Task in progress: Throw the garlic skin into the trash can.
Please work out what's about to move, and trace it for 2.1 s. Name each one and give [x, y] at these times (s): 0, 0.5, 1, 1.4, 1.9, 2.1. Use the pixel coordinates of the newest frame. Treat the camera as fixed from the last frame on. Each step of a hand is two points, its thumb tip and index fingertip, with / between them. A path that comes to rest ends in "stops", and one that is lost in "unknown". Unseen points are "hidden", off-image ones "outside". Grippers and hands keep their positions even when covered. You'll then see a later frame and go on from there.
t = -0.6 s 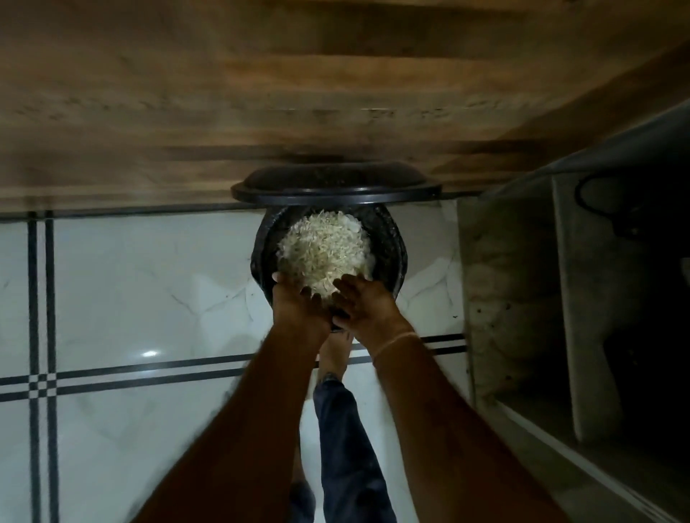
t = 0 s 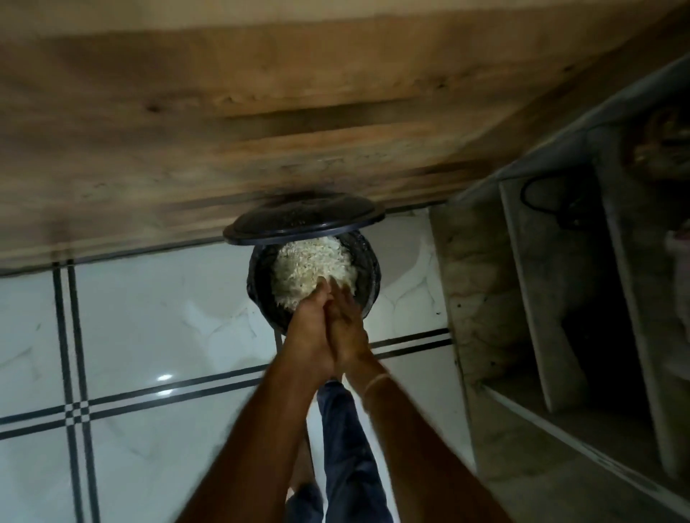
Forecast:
left hand: [328, 282]/[338, 283] outside/[420, 429] unknown
right hand: [334, 279]/[332, 271] outside/[538, 490] unknown

